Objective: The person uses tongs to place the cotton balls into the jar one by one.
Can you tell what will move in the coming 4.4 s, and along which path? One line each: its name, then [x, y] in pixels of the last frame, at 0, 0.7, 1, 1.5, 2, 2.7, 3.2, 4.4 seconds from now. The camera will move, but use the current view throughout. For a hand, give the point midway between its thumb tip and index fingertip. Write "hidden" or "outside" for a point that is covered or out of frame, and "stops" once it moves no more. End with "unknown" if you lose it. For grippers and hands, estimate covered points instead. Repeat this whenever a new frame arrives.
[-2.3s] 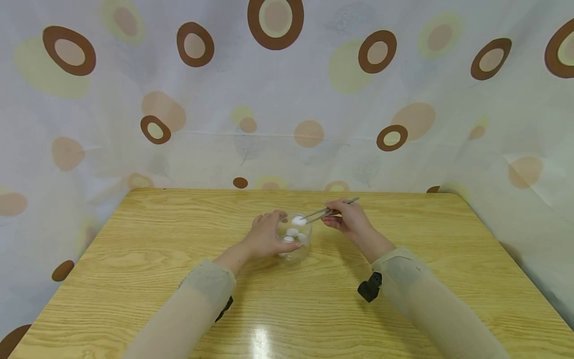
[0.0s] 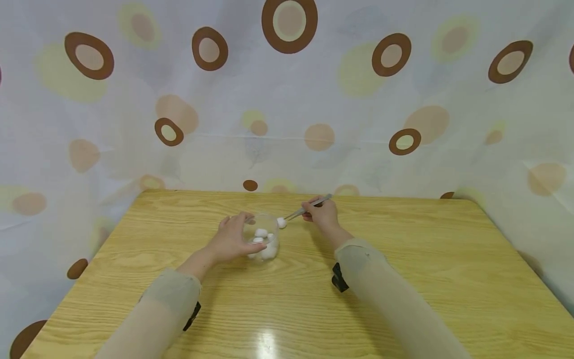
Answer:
clear plastic jar: [263, 237] [263, 237] [262, 237] [264, 237] [265, 236] [275, 237] [295, 242] [311, 249]
metal tweezers (tongs): [307, 207] [300, 208] [304, 209] [310, 211] [321, 209] [346, 197] [349, 198] [345, 212]
white cotton ball: [282, 222] [280, 223] [282, 222] [286, 221] [295, 216] [315, 201] [318, 205] [314, 225]
right hand: [310, 203] [302, 204] [306, 203] [315, 204] [329, 201] [348, 189] [351, 190] [347, 205]

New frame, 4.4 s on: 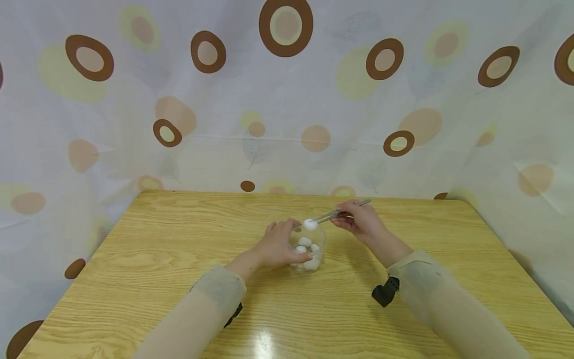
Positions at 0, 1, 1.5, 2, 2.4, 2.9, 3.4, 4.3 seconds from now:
clear plastic jar: [308, 248] [309, 248] [309, 248] [312, 244] [314, 238] stops
metal tweezers (tongs): [340, 211] [358, 203] [363, 213] [363, 223] [364, 230] [361, 238] [357, 245] hidden
left hand: [313, 238] [313, 237] [313, 238] [316, 234] [318, 227] [307, 225] unknown
right hand: [342, 205] [368, 192] [364, 200] [362, 210] [362, 218] [361, 225] [357, 233] unknown

